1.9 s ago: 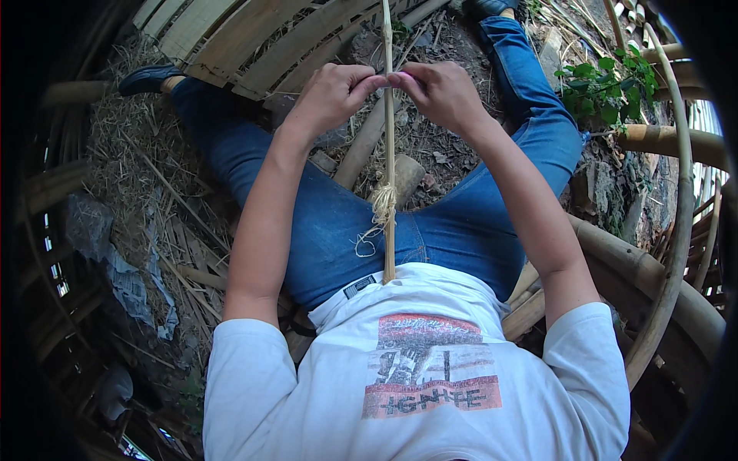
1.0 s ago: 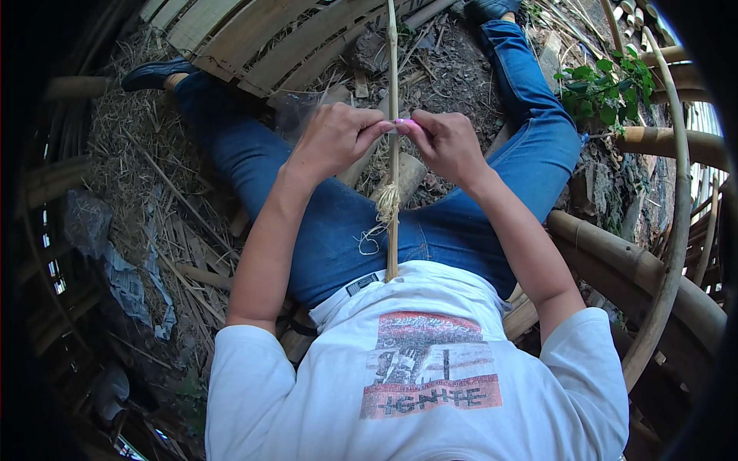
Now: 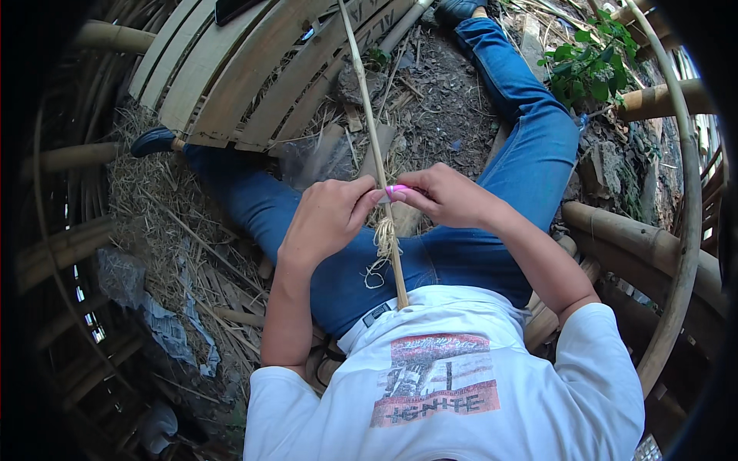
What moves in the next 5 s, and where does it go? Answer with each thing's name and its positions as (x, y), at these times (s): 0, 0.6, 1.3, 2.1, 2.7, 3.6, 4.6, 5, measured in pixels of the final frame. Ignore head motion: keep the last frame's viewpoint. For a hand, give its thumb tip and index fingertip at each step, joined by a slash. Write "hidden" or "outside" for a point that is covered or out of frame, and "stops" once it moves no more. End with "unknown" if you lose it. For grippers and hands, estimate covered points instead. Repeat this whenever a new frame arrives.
small pink-handled knife: (393, 191) (361, 78) (356, 81) (354, 82) (352, 78) (366, 108) (382, 180) (390, 212)
long thin bamboo strip: (377, 153) (364, 153) (364, 158) (365, 161) (368, 168) (378, 177) (381, 193) (381, 186)
left hand: (379, 189)/(366, 194) (348, 74)/(344, 70) (341, 81)/(336, 76) (339, 81)/(333, 80) (337, 82)/(334, 76) (351, 109)/(344, 107) (368, 185)/(358, 189) (375, 216)/(362, 218)
right hand: (394, 191)/(398, 191) (358, 77)/(358, 76) (357, 80)/(358, 82) (355, 79)/(355, 82) (351, 82)/(352, 79) (364, 109)/(368, 111) (382, 181)/(389, 182) (389, 215)/(400, 214)

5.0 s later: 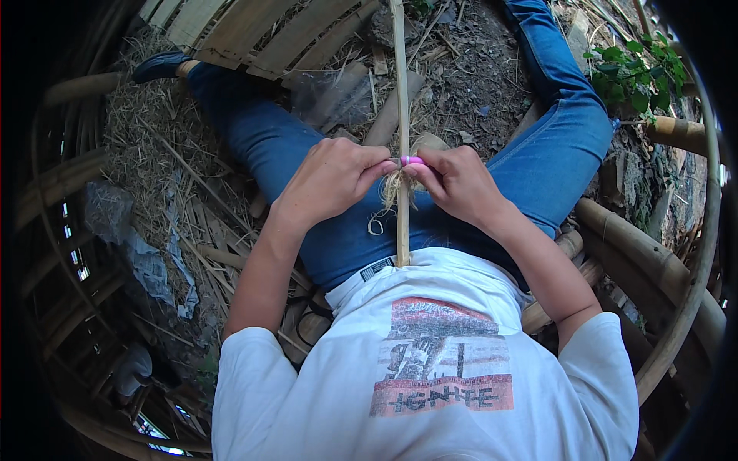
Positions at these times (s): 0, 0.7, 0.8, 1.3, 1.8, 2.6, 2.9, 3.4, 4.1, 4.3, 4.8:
small pink-handled knife: (408, 161) (405, 26) (402, 18) (401, 4) (401, 11) (407, 112) (410, 158) (404, 35) (403, 6) (403, 8) (401, 14)
left hand: (392, 163)/(376, 163) (385, 27)/(381, 19) (386, 19)/(381, 12) (387, 4)/(379, 12) (383, 12)/(376, 6) (389, 110)/(377, 112) (395, 162)/(378, 161) (388, 37)/(378, 35) (386, 7)/(382, 11) (387, 7)/(383, 11) (384, 14)/(375, 20)
right hand: (407, 164)/(418, 167) (403, 27)/(403, 23) (403, 19)/(402, 15) (402, 5)/(408, 7) (400, 12)/(407, 16) (406, 111)/(413, 113) (408, 162)/(419, 162) (403, 39)/(414, 39) (403, 6)/(409, 8) (402, 8)/(407, 12) (402, 13)/(410, 21)

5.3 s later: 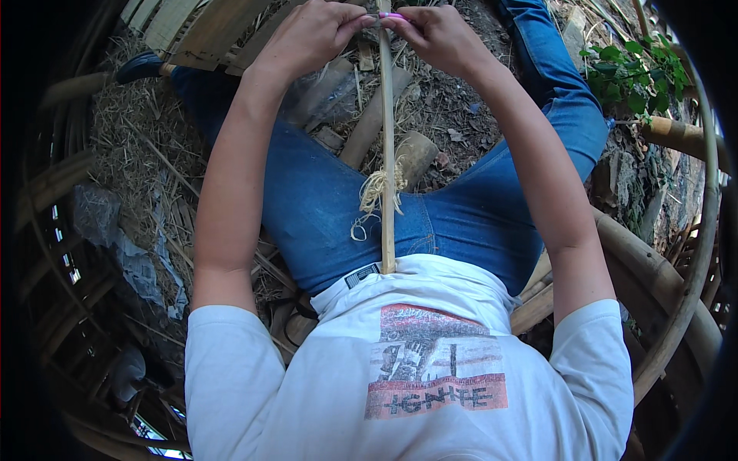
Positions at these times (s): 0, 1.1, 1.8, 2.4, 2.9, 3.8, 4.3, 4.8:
small pink-handled knife: (387, 17) (396, 150) (392, 1) outside (385, 8) (391, 45) (395, 75) (396, 125)
left hand: (369, 16)/(360, 23) (378, 150)/(366, 143) (382, 0)/(375, 9) (378, 2)/(376, 8) (378, 11)/(371, 18) (375, 47)/(367, 47) (380, 86)/(373, 84) (379, 135)/(372, 134)
right hand: (388, 18)/(402, 29) (395, 154)/(407, 157) (392, 2)/(400, 8) outside/(398, 6) (387, 8)/(390, 13) (385, 47)/(390, 48) (391, 82)/(395, 83) (396, 134)/(400, 136)

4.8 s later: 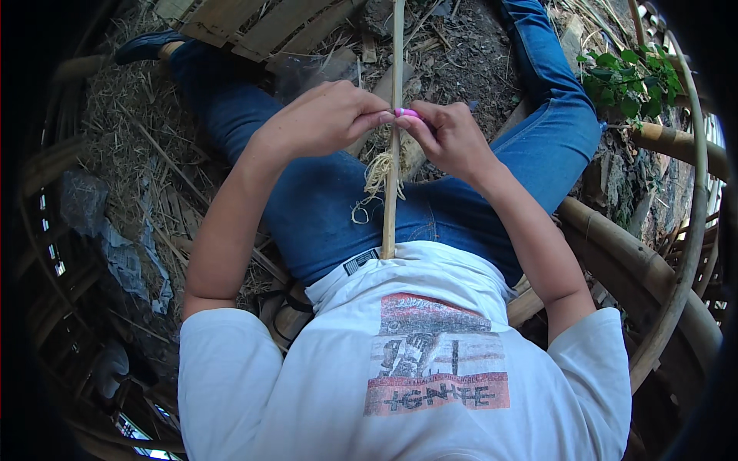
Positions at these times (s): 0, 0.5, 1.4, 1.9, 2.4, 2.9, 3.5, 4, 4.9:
small pink-handled knife: (402, 113) (402, 116) outside (401, 24) (401, 57) (401, 98) (400, 112) (401, 145) outside
long thin bamboo strip: (395, 133) (396, 105) (393, 115) (392, 115) (393, 121) (393, 129) (394, 133) (396, 129) (394, 122)
left hand: (386, 121)/(378, 120) (384, 114)/(374, 116) outside/(388, 2) (387, 26)/(380, 25) (384, 54)/(381, 53) (384, 98)/(374, 98) (381, 113)/(374, 111) (381, 147)/(368, 148) outside/(382, 2)
right hand: (402, 121)/(405, 124) (400, 116)/(410, 121) outside/(410, 1) (397, 27)/(395, 28) (399, 59)/(400, 62) (397, 102)/(402, 104) (399, 116)/(403, 121) (399, 149)/(404, 156) outside

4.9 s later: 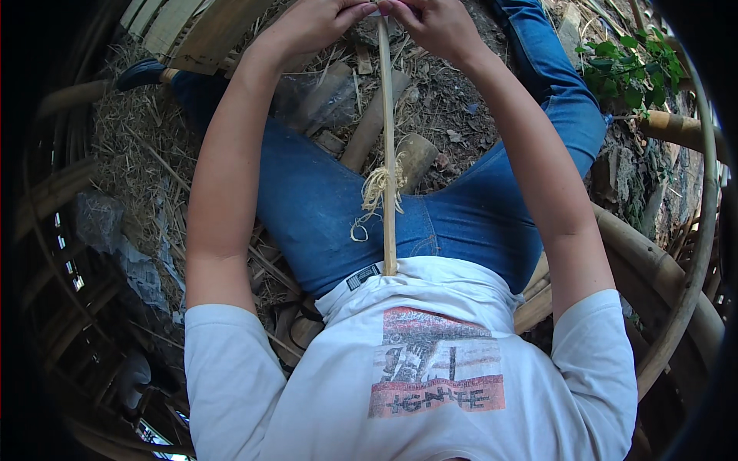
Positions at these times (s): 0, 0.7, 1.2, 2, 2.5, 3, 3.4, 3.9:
small pink-handled knife: (384, 6) (386, 45) (389, 70) (395, 148) (396, 125) (391, 7) (386, 3) (383, 6)
long thin bamboo strip: (389, 136) (386, 139) (389, 146) (390, 156) (390, 139) (394, 129) (390, 135) (390, 139)
left hand: (372, 6)/(365, 16) (373, 46)/(370, 43) (377, 74)/(372, 72) (377, 156)/(370, 156) (378, 123)/(368, 122) (376, 9)/(375, 10) (374, 3)/(371, 11) (371, 3)/(365, 13)
right hand: (388, 1)/(393, 8) (385, 43)/(383, 44) (389, 70)/(390, 73) (394, 151)/(400, 155) (400, 120)/(403, 128) (389, 6)/(394, 8) outside/(399, 5) outside/(394, 3)

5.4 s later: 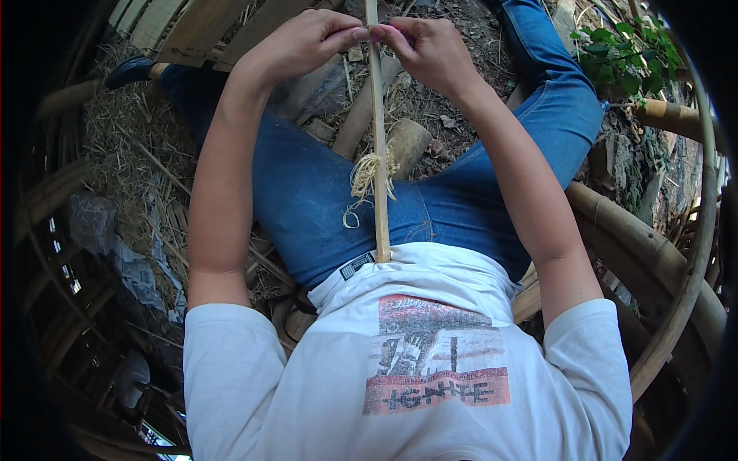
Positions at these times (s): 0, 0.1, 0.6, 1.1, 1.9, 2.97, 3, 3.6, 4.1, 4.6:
small pink-handled knife: (379, 30) (379, 30) (384, 65) (387, 107) (387, 142) outside outside outside outside (375, 4)
left hand: (362, 33)/(357, 33) (362, 34)/(356, 34) (367, 68)/(356, 73) (370, 113)/(363, 112) (367, 145)/(359, 148) outside/(364, 1) outside/(363, 1) outside outside (360, 5)/(359, 9)
right hand: (377, 28)/(376, 24) (378, 29)/(376, 25) (379, 65)/(383, 67) (383, 112)/(395, 112) (382, 145)/(402, 146) outside outside outside outside outside/(377, 2)

